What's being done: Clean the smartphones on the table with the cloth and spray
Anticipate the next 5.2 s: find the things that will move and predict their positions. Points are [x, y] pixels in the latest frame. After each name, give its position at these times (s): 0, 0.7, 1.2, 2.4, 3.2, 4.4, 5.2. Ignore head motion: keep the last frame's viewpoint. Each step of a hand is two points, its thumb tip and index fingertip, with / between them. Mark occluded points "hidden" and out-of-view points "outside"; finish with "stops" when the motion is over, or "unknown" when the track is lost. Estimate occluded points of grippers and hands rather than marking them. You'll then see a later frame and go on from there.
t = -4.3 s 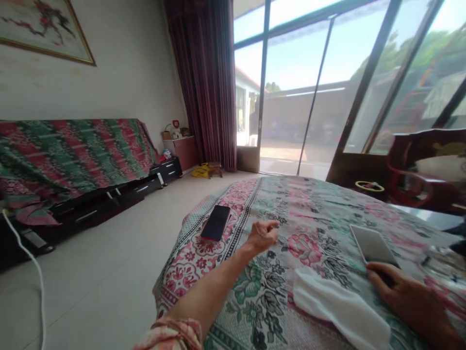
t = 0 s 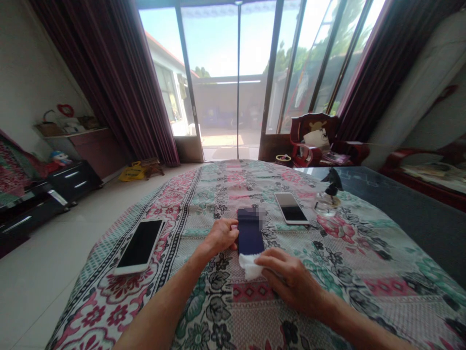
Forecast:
white cleaning cloth: [251, 265] [252, 216] [249, 220] [254, 233] [254, 251] [256, 253] [257, 242]
left hand: [236, 231]/[244, 229] [237, 214]/[241, 209] [236, 215]/[241, 211] [237, 216]/[241, 211] [238, 215]/[242, 211] [238, 218]/[243, 212] [239, 219]/[244, 211]
right hand: [266, 268]/[254, 264] [261, 221]/[253, 215] [256, 226]/[246, 223] [265, 233]/[253, 230] [258, 252]/[246, 244] [264, 248]/[257, 249] [261, 236]/[256, 231]

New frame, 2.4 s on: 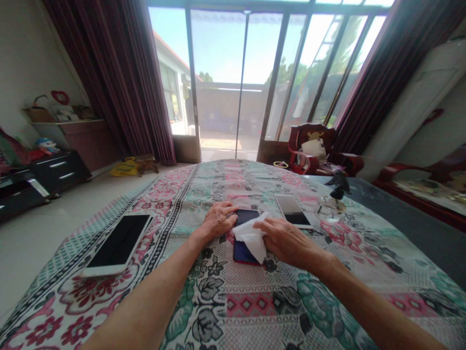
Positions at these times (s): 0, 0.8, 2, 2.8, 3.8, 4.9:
dark blue smartphone: [246, 236] [247, 226] [246, 238] [245, 241] [245, 244] [249, 247]
white cleaning cloth: [253, 236] [253, 257] [255, 258] [255, 247] [248, 245] [246, 223]
right hand: [266, 237]/[253, 232] [258, 258]/[244, 247] [266, 253]/[257, 253] [262, 239]/[257, 234] [251, 247]/[241, 244] [249, 223]/[242, 221]

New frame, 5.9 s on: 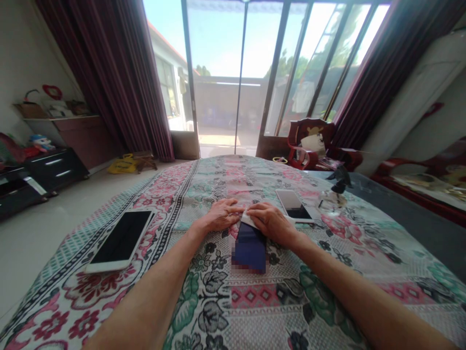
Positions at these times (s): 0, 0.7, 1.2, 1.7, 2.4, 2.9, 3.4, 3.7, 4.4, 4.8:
white cleaning cloth: [248, 218] [255, 224] [252, 240] [255, 260] [261, 225] [253, 243] [257, 235] [246, 257] [246, 245] [246, 234]
right hand: [251, 216]/[244, 216] [258, 224]/[252, 226] [252, 237]/[244, 240] [260, 259]/[249, 264] [265, 223]/[258, 225] [256, 243]/[247, 245] [260, 233]/[253, 236] [249, 255]/[241, 258] [248, 247]/[244, 250] [248, 234]/[242, 236]

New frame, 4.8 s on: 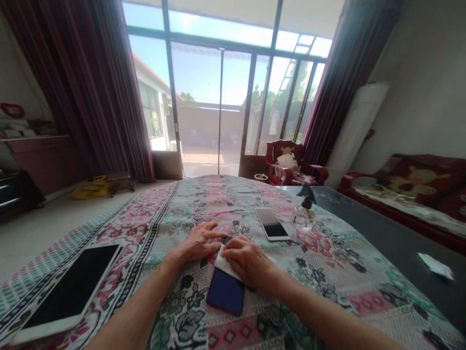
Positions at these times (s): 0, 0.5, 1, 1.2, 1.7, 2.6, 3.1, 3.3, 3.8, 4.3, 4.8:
dark blue smartphone: [226, 279] [232, 252] [230, 281] [230, 277] [227, 285] [228, 278] [230, 278] [230, 275] [232, 277] [229, 274] [231, 279]
white cleaning cloth: [225, 260] [217, 297] [223, 251] [224, 246] [224, 273] [234, 266] [239, 259] [240, 294] [245, 251] [238, 296] [242, 250]
right hand: [227, 260]/[221, 263] [218, 291]/[210, 299] [224, 248]/[217, 249] [225, 240]/[220, 242] [226, 270]/[216, 272] [237, 263]/[228, 264] [242, 258]/[234, 258] [245, 292]/[233, 291] [247, 245]/[240, 246] [244, 293]/[230, 296] [244, 247]/[237, 249]

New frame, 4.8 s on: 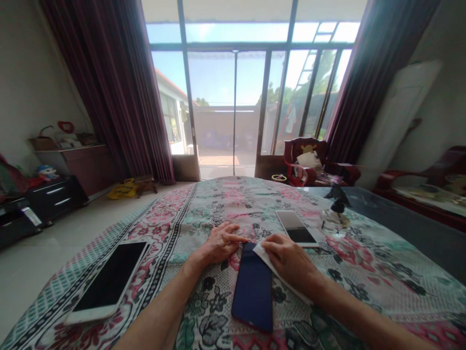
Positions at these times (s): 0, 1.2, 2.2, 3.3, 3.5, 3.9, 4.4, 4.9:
dark blue smartphone: [253, 285] [254, 295] stops
white cleaning cloth: [265, 255] [251, 281] [252, 262] [248, 264] [248, 262] [248, 292] [259, 262] [251, 259]
right hand: [267, 251]/[259, 253] [253, 277]/[244, 281] [255, 257]/[246, 256] [254, 264]/[241, 261] [254, 263]/[241, 259] [257, 291]/[241, 293] [265, 261]/[254, 259] [250, 260]/[242, 260]

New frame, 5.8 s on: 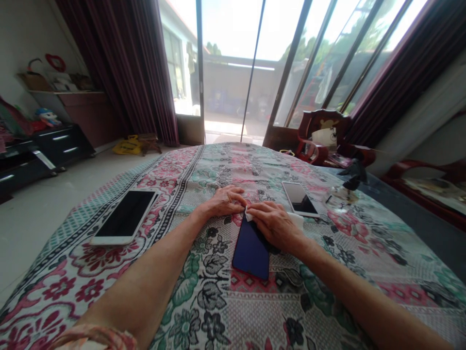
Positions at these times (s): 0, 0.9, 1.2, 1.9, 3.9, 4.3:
dark blue smartphone: [252, 246] [253, 230] [252, 239] [254, 233] [253, 239] [254, 243]
white cleaning cloth: [255, 216] [248, 249] [250, 241] [261, 259] [273, 264] [292, 265]
right hand: [254, 217]/[245, 215] [246, 254]/[235, 254] [250, 247]/[240, 247] [242, 276]/[232, 280] [263, 283]/[252, 292] [279, 284]/[274, 299]

